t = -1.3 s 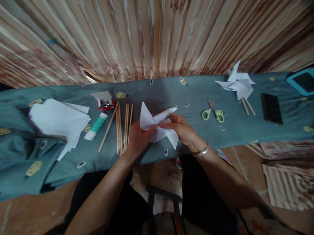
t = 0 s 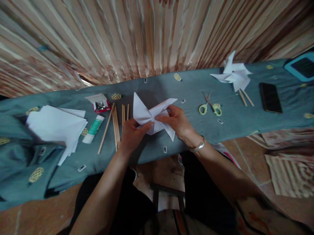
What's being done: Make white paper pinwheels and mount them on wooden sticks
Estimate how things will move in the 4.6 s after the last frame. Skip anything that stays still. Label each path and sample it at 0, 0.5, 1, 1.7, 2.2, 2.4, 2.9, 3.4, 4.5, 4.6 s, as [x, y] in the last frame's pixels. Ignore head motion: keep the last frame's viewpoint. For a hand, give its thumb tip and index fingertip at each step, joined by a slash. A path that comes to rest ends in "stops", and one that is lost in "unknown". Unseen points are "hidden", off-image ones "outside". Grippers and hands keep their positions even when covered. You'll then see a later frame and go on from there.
white paper pinwheel: [153, 118] [151, 119] [150, 118] [152, 119] [140, 111] [138, 112] [142, 113] [141, 114] [145, 115] [146, 116]
metal thumbtack: hidden hidden hidden [175, 113] [175, 113] [175, 113] [175, 113] [170, 122] [164, 120] [159, 118]
left hand: [155, 123]/[152, 119] [153, 121]/[151, 116] [153, 120]/[152, 115] [153, 122]/[151, 118] [141, 114]/[137, 111] [140, 115]/[136, 110] [144, 115]/[140, 110] [144, 115]/[140, 111] [145, 118]/[145, 117] [146, 118]/[146, 118]
right hand: [154, 118]/[158, 111] [151, 118]/[157, 110] [152, 118]/[158, 109] [174, 106]/[174, 104] [211, 93]/[208, 92] [194, 107]/[190, 107] [177, 113]/[174, 116] [171, 123]/[169, 124] [169, 119]/[169, 119] [166, 119]/[166, 118]

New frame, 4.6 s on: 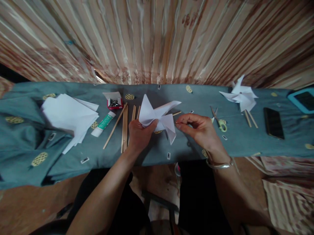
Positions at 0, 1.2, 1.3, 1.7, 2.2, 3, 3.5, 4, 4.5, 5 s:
metal thumbtack: [176, 123] [162, 124] [162, 124] [162, 125] [162, 125] [163, 122] [163, 122] [160, 120] [156, 118] [156, 117]
left hand: [158, 121]/[158, 122] [162, 124]/[162, 121] [162, 124]/[162, 123] [163, 125]/[162, 124] [163, 125]/[162, 122] [162, 124]/[160, 118] [162, 124]/[160, 120] [159, 121]/[158, 118] [156, 120]/[153, 115] [158, 120]/[153, 116]
right hand: [177, 125]/[177, 124] [165, 126]/[165, 126] [165, 126]/[165, 127] [165, 127]/[166, 127] [164, 126]/[166, 127] [163, 123]/[172, 108] [164, 123]/[173, 107] [160, 121]/[172, 105] [156, 119]/[169, 103] [157, 118]/[170, 103]

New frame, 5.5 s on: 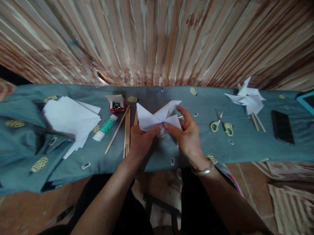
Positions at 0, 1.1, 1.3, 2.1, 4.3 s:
white paper pinwheel: [161, 121] [162, 123] [162, 123] [163, 125] [220, 136]
left hand: [164, 126]/[158, 123] [162, 127]/[160, 126] [163, 126]/[160, 125] [167, 131]/[163, 126] [170, 153]/[175, 152]
right hand: [163, 124]/[174, 107] [164, 124]/[171, 114] [164, 125]/[171, 114] [166, 125]/[174, 113] [209, 137]/[200, 123]

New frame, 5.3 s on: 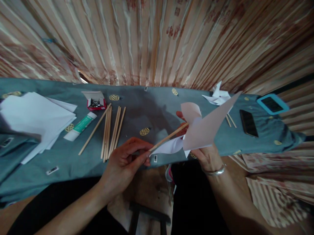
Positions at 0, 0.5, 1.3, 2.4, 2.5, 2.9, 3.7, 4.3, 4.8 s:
white paper pinwheel: [194, 130] [193, 130] [187, 131] [150, 150] [150, 150] [150, 149] [155, 132] [154, 123] [149, 123]
metal thumbtack: hidden hidden hidden [151, 150] [152, 150] [152, 149] [156, 131] [155, 123] [150, 123]
wooden stick: [166, 139] [165, 140] [162, 138] [143, 184] [143, 186] [143, 189] [136, 149] hidden hidden
left hand: [151, 152]/[156, 151] [151, 154]/[154, 154] [146, 152]/[150, 151] [148, 190]/[144, 184] [148, 190]/[144, 184] [147, 190]/[143, 180] [136, 154]/[138, 148] [148, 122]/[150, 121] [150, 125]/[147, 120]
right hand: [187, 126]/[183, 116] [185, 125]/[180, 116] [180, 131]/[183, 121] [151, 152]/[152, 140] [151, 151]/[152, 140] [153, 150]/[153, 138] [157, 133]/[159, 120] [155, 123]/[159, 111] [150, 123]/[155, 110]

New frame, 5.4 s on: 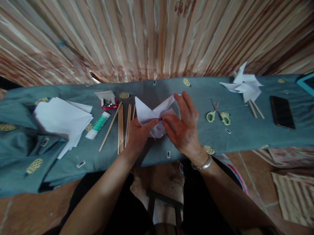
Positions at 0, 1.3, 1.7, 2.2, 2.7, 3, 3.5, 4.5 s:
metal thumbtack: [161, 119] [176, 113] [179, 122] hidden hidden hidden hidden hidden
left hand: [161, 121]/[157, 116] [157, 119]/[153, 117] [155, 119]/[151, 117] [159, 121]/[156, 119] [162, 121]/[159, 120] [158, 118]/[157, 122] [165, 124]/[160, 119] [156, 118]/[153, 115]
right hand: [165, 121]/[160, 118] [176, 115]/[176, 118] [179, 123]/[176, 124] [165, 119]/[171, 107] [162, 120]/[171, 105] [166, 121]/[173, 103] [166, 122]/[171, 103] [156, 139]/[150, 137]

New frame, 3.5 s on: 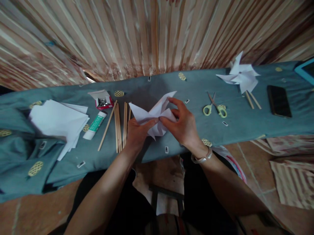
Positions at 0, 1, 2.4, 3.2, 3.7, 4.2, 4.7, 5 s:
white paper pinwheel: [158, 117] [148, 114] [153, 118] [154, 118] [156, 119] [142, 113] stops
left hand: [160, 120]/[155, 116] [151, 115]/[147, 112] [156, 120]/[152, 117] [159, 123]/[154, 117] [157, 121]/[152, 117] [143, 113]/[137, 110] [141, 112]/[135, 109] [143, 113]/[137, 112]
right hand: [162, 118]/[166, 99] [153, 136]/[146, 134] [158, 120]/[155, 121] [161, 118]/[163, 111] [160, 118]/[166, 103] [186, 107]/[183, 107] [173, 120]/[171, 119] [175, 121]/[171, 122]

